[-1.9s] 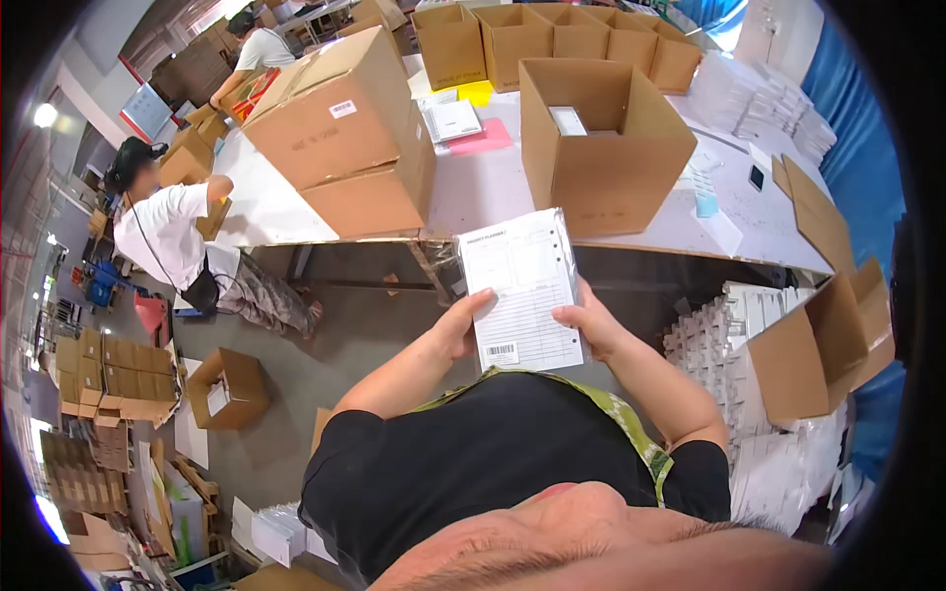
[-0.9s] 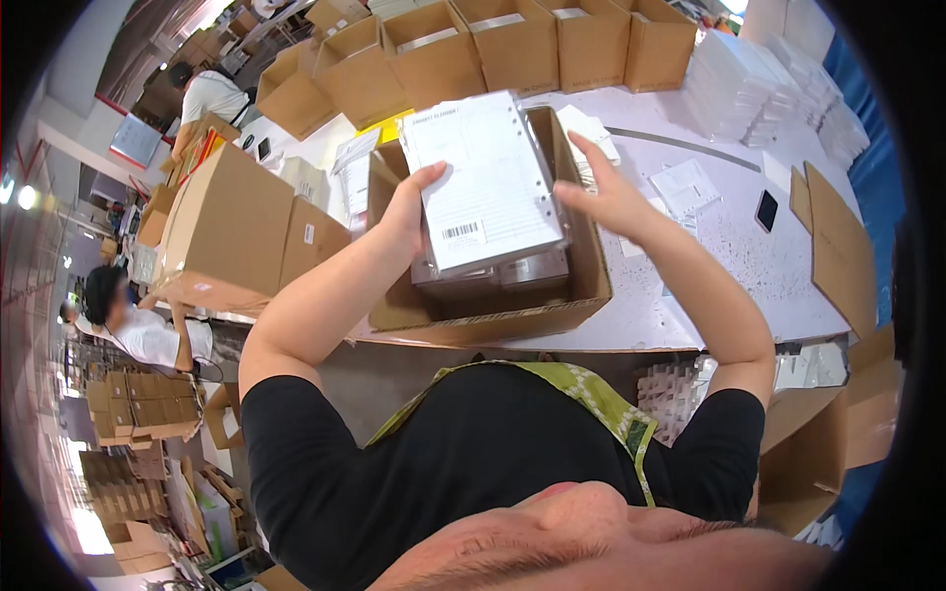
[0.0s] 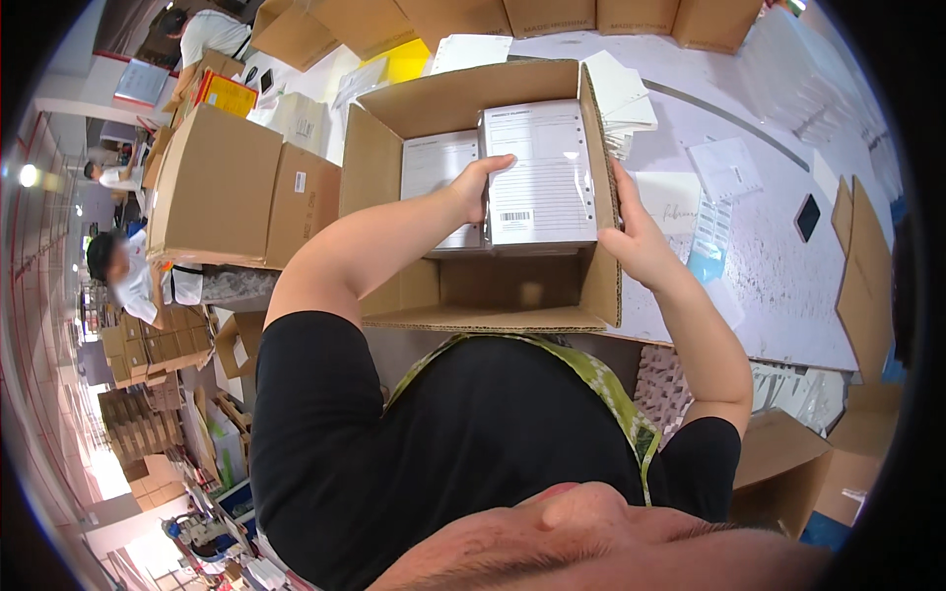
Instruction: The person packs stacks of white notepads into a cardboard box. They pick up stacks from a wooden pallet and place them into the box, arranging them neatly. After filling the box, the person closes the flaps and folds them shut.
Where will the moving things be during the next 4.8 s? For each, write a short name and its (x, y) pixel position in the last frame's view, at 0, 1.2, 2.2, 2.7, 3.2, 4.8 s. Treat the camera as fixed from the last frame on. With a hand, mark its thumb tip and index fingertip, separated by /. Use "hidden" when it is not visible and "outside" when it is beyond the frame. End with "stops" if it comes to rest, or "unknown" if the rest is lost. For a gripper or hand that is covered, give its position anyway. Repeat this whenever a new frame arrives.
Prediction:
left hand: (512, 157)/(524, 171) (565, 203)/(572, 156) (542, 274)/(546, 263) (545, 275)/(556, 265) (536, 269)/(547, 255) (375, 549)/(368, 546)

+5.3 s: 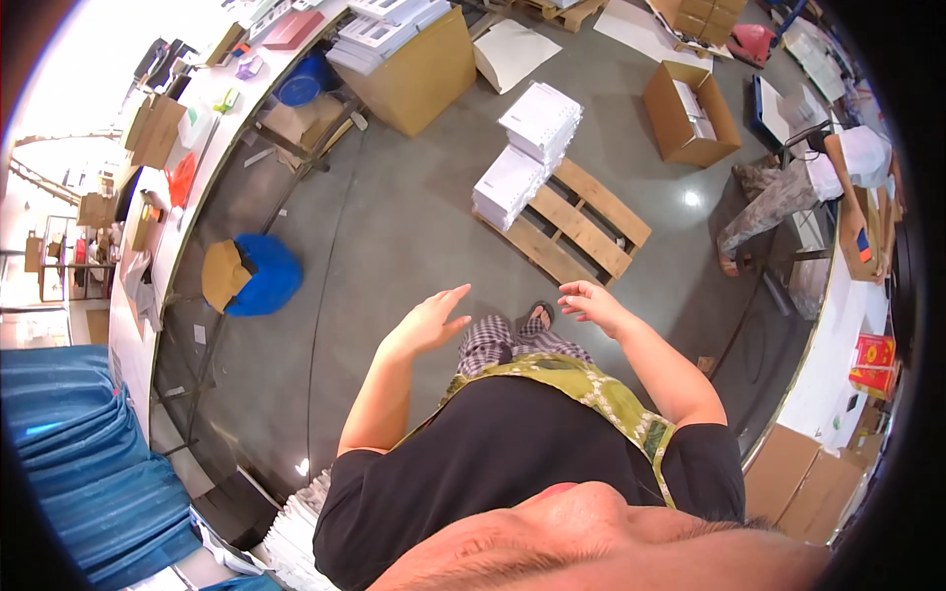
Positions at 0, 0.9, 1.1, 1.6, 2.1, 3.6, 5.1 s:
stack of wrapped white notepads: (508, 183) (502, 194) (502, 194) (500, 187) (503, 189) (504, 176) (581, 322)
left hand: (467, 321)/(466, 287) (510, 173)/(500, 173) (511, 178)/(502, 175) (481, 200)/(484, 167) (482, 188)/(488, 176) (485, 175)/(490, 169) (548, 303)/(597, 292)
right hand: (567, 300)/(561, 290) (525, 184)/(536, 195) (520, 182)/(526, 188) (504, 199)/(527, 176) (512, 196)/(534, 191) (518, 191)/(518, 175) (554, 356)/(602, 339)

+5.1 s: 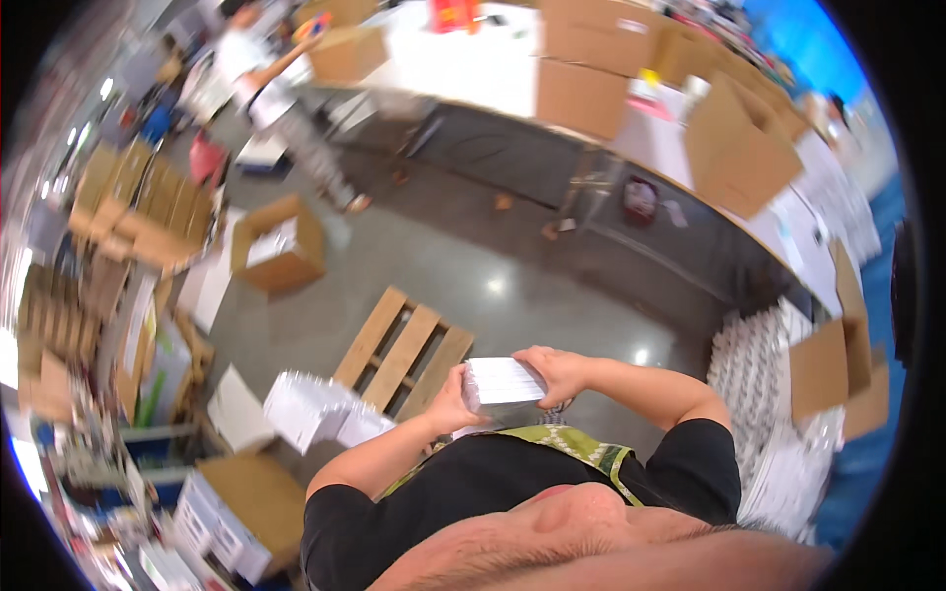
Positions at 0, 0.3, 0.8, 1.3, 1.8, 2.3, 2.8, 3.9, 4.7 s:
stack of wrapped white notepads: (503, 384) (608, 332) (754, 177) (786, 105) (749, 150) (732, 168) (707, 186) (679, 206) hidden
left hand: (489, 419)/(469, 367) (610, 349)/(619, 286) (751, 174)/(756, 127) (781, 101)/(771, 67) (761, 134)/(741, 106) (743, 143)/(721, 123) (745, 113)/(740, 87) (739, 119)/(745, 115) (752, 259)/(739, 247)
right hand: (542, 405)/(517, 357) (662, 363)/(667, 298) (791, 207)/(798, 151) (811, 119)/(805, 79) (785, 142)/(768, 109) (765, 152)/(747, 126) (742, 172)/(725, 147) (718, 164)/(708, 168) (789, 122)/(784, 117)

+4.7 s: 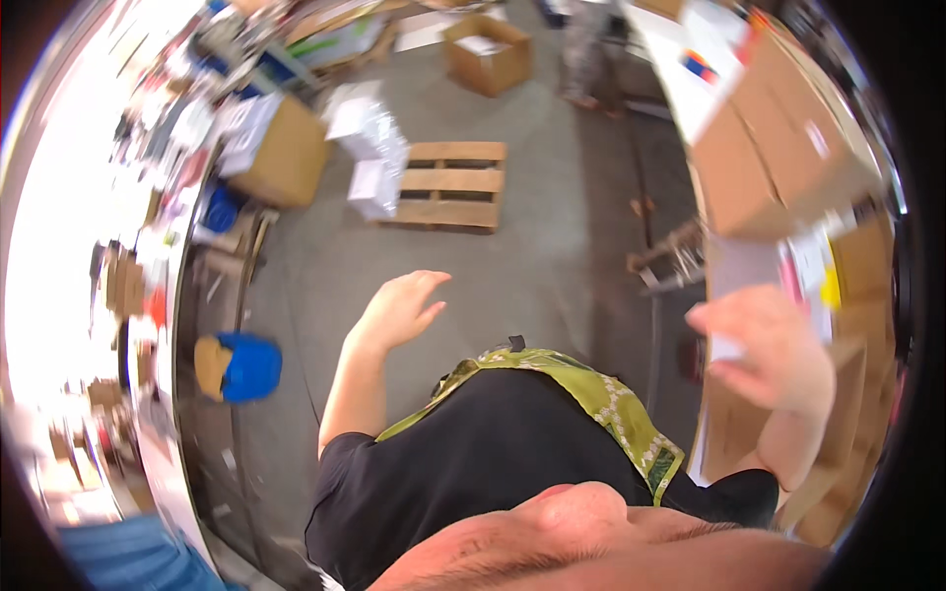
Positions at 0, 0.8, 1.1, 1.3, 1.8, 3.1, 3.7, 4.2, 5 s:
single wrapped white notepad: hidden (373, 191) (373, 191) (377, 199) (366, 147) hidden (841, 494) (830, 469) (784, 423)
left hand: (443, 308)/(448, 280) (342, 232)/(349, 231) (348, 184)/(360, 190) (364, 177)/(372, 185) (358, 158)/(358, 161) (793, 431)/(814, 460) (796, 447)/(790, 442) (785, 438)/(784, 438) (783, 443)/(777, 441)
right hand: (727, 359)/(710, 313) (484, 178)/(471, 173) (505, 167)/(503, 162) (484, 213)/(491, 214) (456, 257)/(470, 249) unknown

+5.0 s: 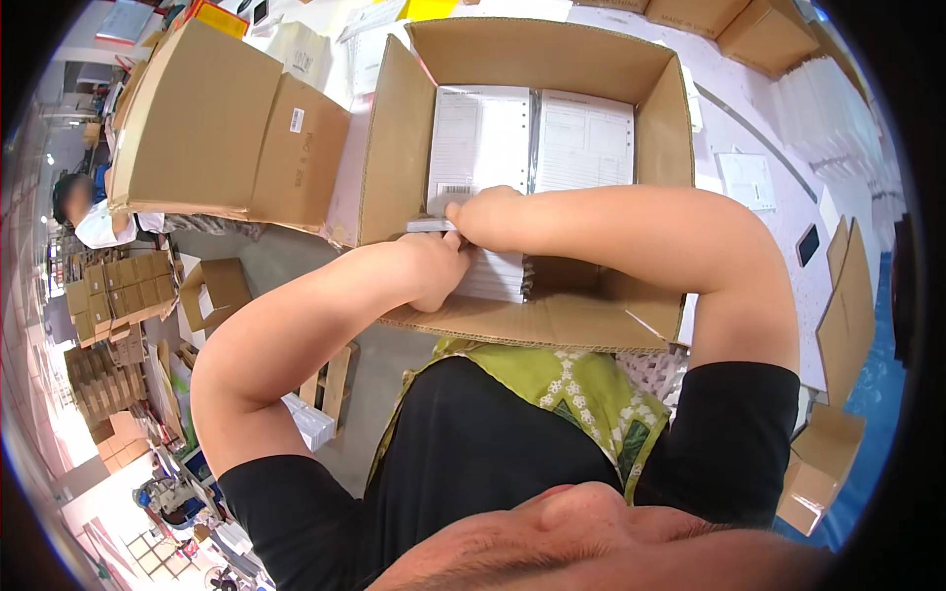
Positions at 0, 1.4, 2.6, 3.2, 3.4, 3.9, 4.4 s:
single wrapped white notepad: (451, 225) (474, 225) hidden hidden hidden hidden hidden
left hand: (423, 286)/(455, 253) (400, 276)/(422, 240) (407, 493)/(386, 478) outside/(402, 579) (377, 580)/(356, 566) (307, 541)/(301, 532) (270, 481)/(284, 477)
right hand: (473, 234)/(466, 223) (551, 233)/(547, 234) (541, 54)/(509, 42) (301, 471)/(272, 459) (311, 429)/(300, 419) (255, 470)/(256, 461) (249, 460)/(260, 440)

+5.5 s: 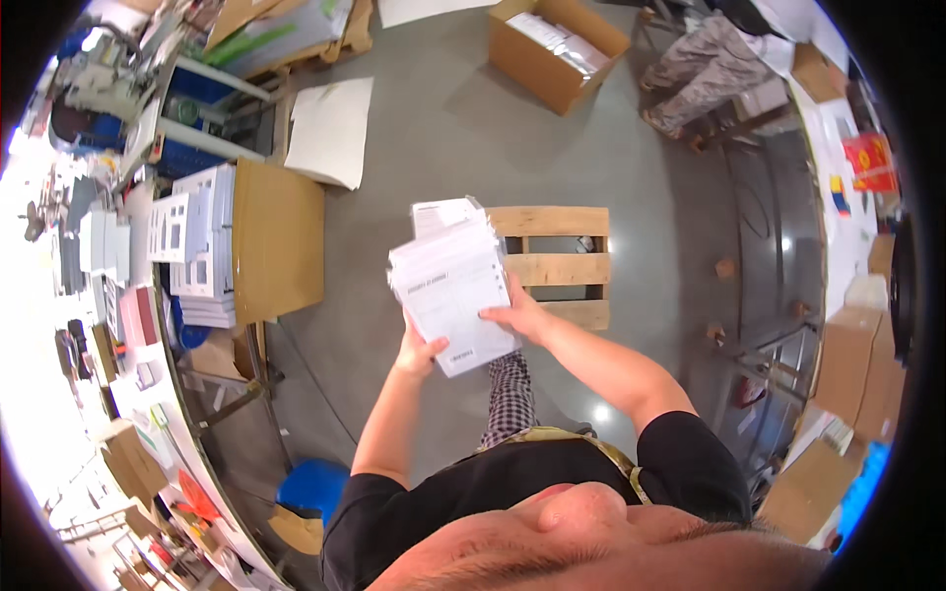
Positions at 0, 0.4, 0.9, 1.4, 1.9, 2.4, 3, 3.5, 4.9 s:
stack of wrapped white notepads: (454, 295) (652, 393) (724, 496) (752, 510) (734, 513) (736, 485) (744, 479) (752, 487) (751, 485)
left hand: (447, 338)/(425, 288) (602, 419)/(626, 358) (696, 475)/(726, 459) (728, 494)/(741, 498) (725, 493)/(747, 493) (722, 476)/(745, 475) (730, 476)/(749, 476) (737, 481)/(751, 481) (731, 476)/(757, 470)
right hand: (479, 312)/(491, 272) (649, 477)/(720, 413) (685, 536)/(725, 545) (715, 528)/(736, 535) (720, 519)/(731, 514) (715, 491)/(732, 486) (722, 482)/(741, 478) (731, 499)/(741, 498) (734, 494)/(750, 491)

